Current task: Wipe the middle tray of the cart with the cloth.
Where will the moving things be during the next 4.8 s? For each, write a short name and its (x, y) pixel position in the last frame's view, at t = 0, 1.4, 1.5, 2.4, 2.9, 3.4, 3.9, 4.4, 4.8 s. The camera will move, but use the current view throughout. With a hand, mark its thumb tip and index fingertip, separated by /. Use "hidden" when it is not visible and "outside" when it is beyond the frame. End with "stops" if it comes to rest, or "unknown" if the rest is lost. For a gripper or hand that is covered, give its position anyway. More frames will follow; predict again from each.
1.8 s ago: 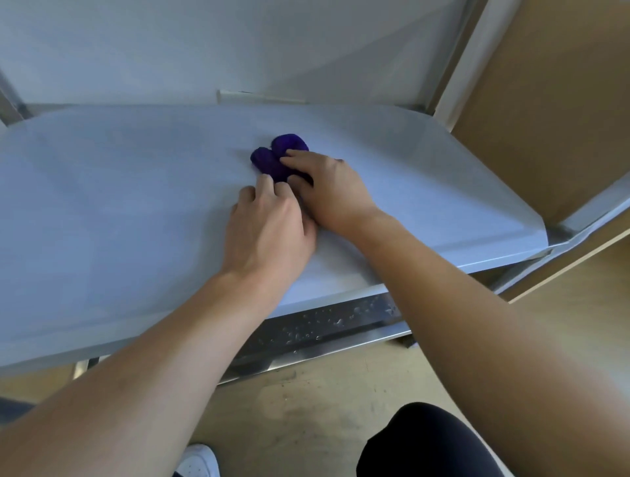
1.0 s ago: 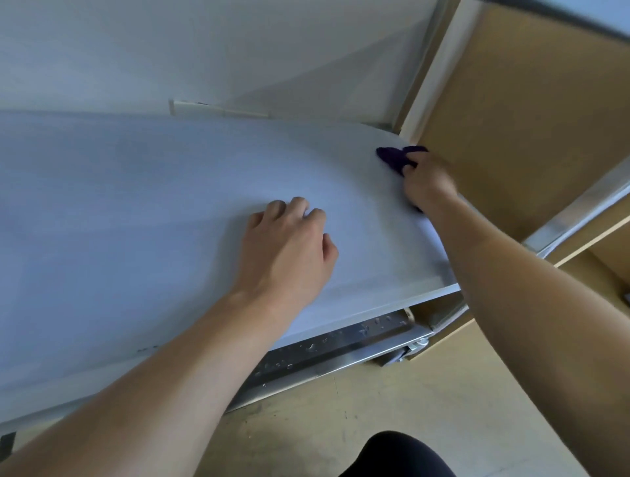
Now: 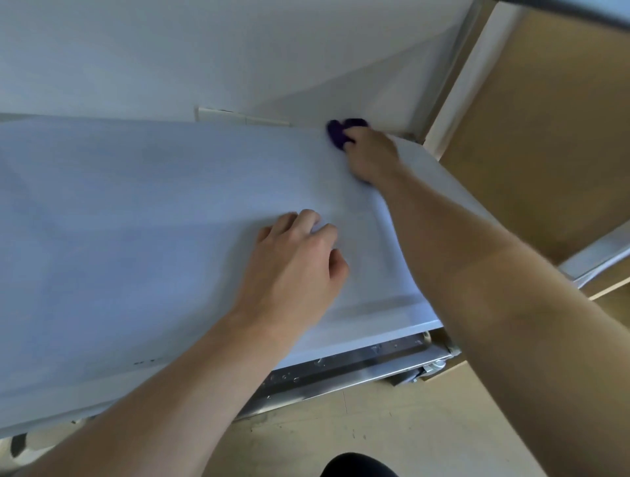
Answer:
purple cloth: (348, 134) (334, 133) (275, 137) (286, 162) (317, 153) (393, 144) (237, 156) (210, 130) (320, 154)
left hand: (327, 256)/(324, 254) (328, 247)/(324, 246) (329, 249)/(323, 245) (332, 247)/(325, 242) (330, 247)/(323, 245) (331, 246)/(327, 245) (299, 231)/(292, 248) (133, 241)/(137, 230) (135, 241)/(143, 230)
right hand: (350, 142)/(345, 138) (339, 142)/(331, 133) (286, 150)/(273, 136) (311, 175)/(295, 158) (330, 168)/(317, 151) (394, 153)/(387, 143) (259, 168)/(242, 152) (218, 143)/(206, 131) (330, 166)/(320, 149)

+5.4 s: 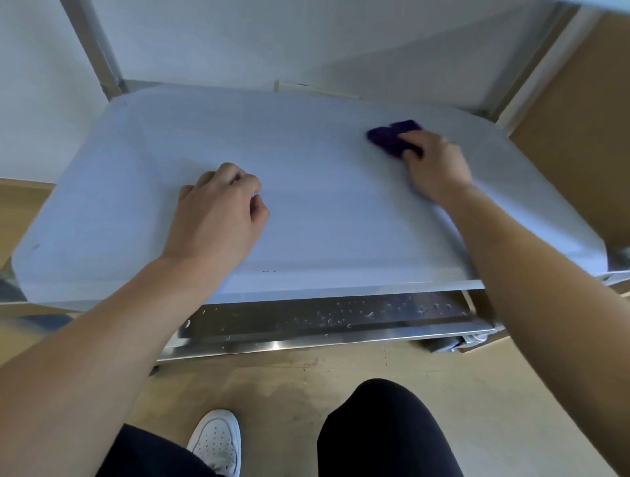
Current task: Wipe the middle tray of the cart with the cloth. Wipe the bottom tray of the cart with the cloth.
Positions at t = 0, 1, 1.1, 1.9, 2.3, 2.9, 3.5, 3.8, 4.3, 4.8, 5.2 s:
purple cloth: (397, 140) (323, 165) (297, 173) (114, 372) (166, 378) (183, 384) (186, 394) (197, 396) (188, 410) (186, 402) (202, 408)
left hand: (249, 196)/(251, 189) (246, 191)/(248, 182) (242, 197)/(242, 182) (113, 408)/(146, 404) (164, 364)/(181, 365) (174, 371)/(158, 369) (179, 383)/(185, 380) (185, 396)/(177, 397) (161, 372)/(186, 379) (169, 373)/(191, 379) (165, 363)/(182, 351)
right hand: (407, 151)/(399, 133) (347, 182)/(326, 163) (328, 179)/(299, 161) (127, 422)/(120, 376) (175, 372)/(170, 349) (225, 379)/(224, 371) (198, 386)/(200, 336) (229, 370)/(225, 366) (236, 409)/(205, 398) (232, 370)/(216, 377) (195, 390)/(217, 364)

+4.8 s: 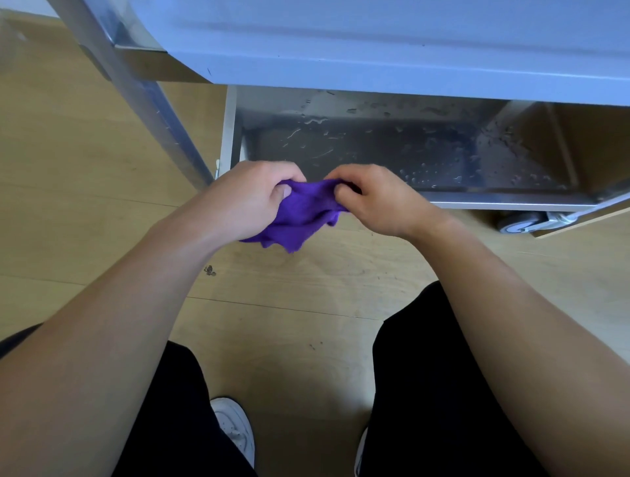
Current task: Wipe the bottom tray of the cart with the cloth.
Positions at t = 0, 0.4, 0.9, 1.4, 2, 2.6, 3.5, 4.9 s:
purple cloth: (299, 211) (318, 215) (315, 206) (330, 190) (316, 205) (303, 158) (261, 160) (331, 130)
left hand: (286, 180)/(305, 190) (286, 165)/(302, 156) (269, 175)/(281, 161) (305, 206)/(304, 186) (277, 186)/(292, 178) (261, 165)/(250, 158) (248, 196)/(249, 196) (242, 206)/(247, 187)
right hand: (342, 188)/(324, 196) (314, 195)/(326, 183) (326, 182)/(326, 166) (335, 161)/(338, 149) (322, 214)/(338, 200) (320, 145)/(328, 128) (269, 181)/(264, 153) (326, 136)/(330, 118)

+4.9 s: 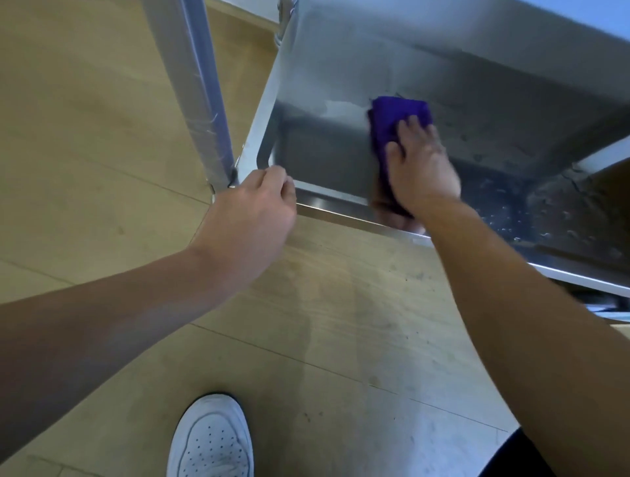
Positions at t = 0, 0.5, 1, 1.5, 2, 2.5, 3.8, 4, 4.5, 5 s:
purple cloth: (398, 138) (377, 141) (382, 123) (358, 99) (338, 93) (336, 81) (439, 128) (405, 157) (469, 180) (508, 187)
left hand: (261, 208)/(275, 184) (284, 198)/(274, 193) (316, 164)/(313, 154) (317, 168)/(313, 155) (316, 168)/(310, 155) (318, 169)/(313, 153) (368, 184)/(360, 176) (368, 188)/(361, 177) (369, 190)/(362, 179) (405, 194)/(396, 178)
right hand: (391, 143)/(398, 124) (372, 151)/(379, 125) (380, 137)/(387, 112) (362, 113)/(362, 91) (337, 107)/(337, 84) (337, 95)/(340, 73) (436, 136)/(444, 116) (394, 182)/(406, 153) (446, 199)/(465, 174) (502, 201)/(510, 179)

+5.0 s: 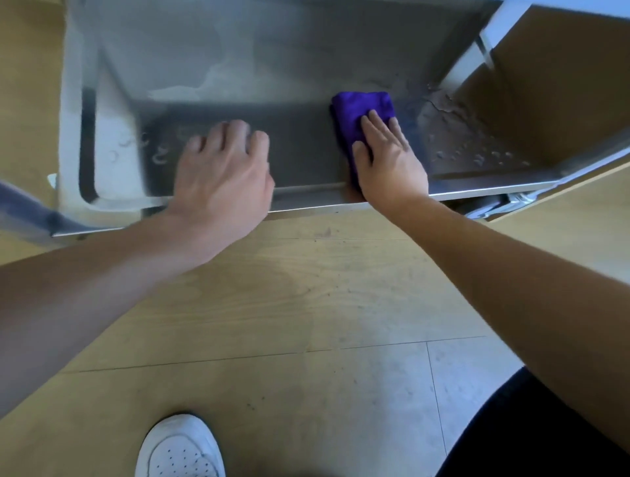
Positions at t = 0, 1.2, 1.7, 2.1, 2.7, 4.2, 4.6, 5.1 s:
purple cloth: (362, 123) (336, 115) (246, 94) (213, 88) (337, 113) (519, 134) (448, 121) (424, 116)
left hand: (256, 162)/(244, 148) (271, 189)/(277, 187) (176, 194)/(179, 185) (157, 202)/(160, 197) (289, 172)/(279, 170) (386, 163)/(381, 161) (382, 163)/(379, 163) (380, 163)/(378, 165)
right hand: (359, 139)/(364, 115) (343, 136)/(338, 106) (258, 120)/(248, 90) (226, 117)/(215, 87) (340, 137)/(336, 110) (515, 144)/(525, 126) (456, 143)/(456, 116) (429, 141)/(427, 112)

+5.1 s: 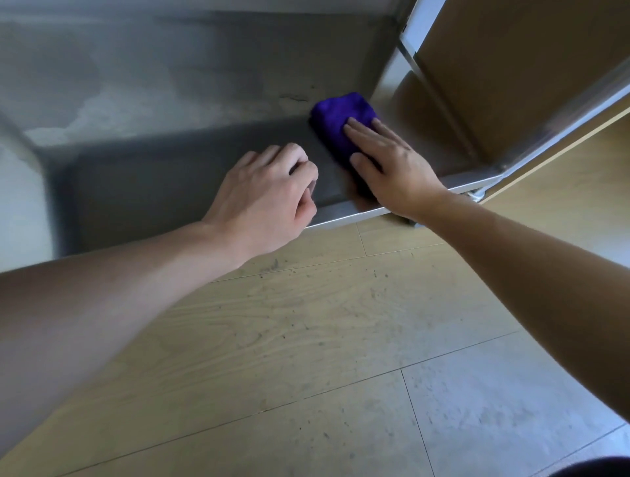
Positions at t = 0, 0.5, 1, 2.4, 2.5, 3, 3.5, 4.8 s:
purple cloth: (345, 128) (375, 117) (374, 107) (335, 78) (316, 75) (355, 74) (385, 87) (246, 69)
left hand: (300, 187)/(302, 189) (300, 188)/(301, 189) (302, 187)/(302, 185) (304, 187)/(307, 189) (302, 188)/(305, 191) (304, 186)/(308, 192) (297, 182)/(300, 188) (172, 172)/(181, 177)
right hand: (356, 154)/(349, 123) (371, 136)/(370, 112) (370, 113)/(377, 110) (341, 86)/(333, 62) (323, 86)/(312, 61) (355, 81)/(352, 67) (385, 89)/(384, 70) (242, 86)/(240, 58)

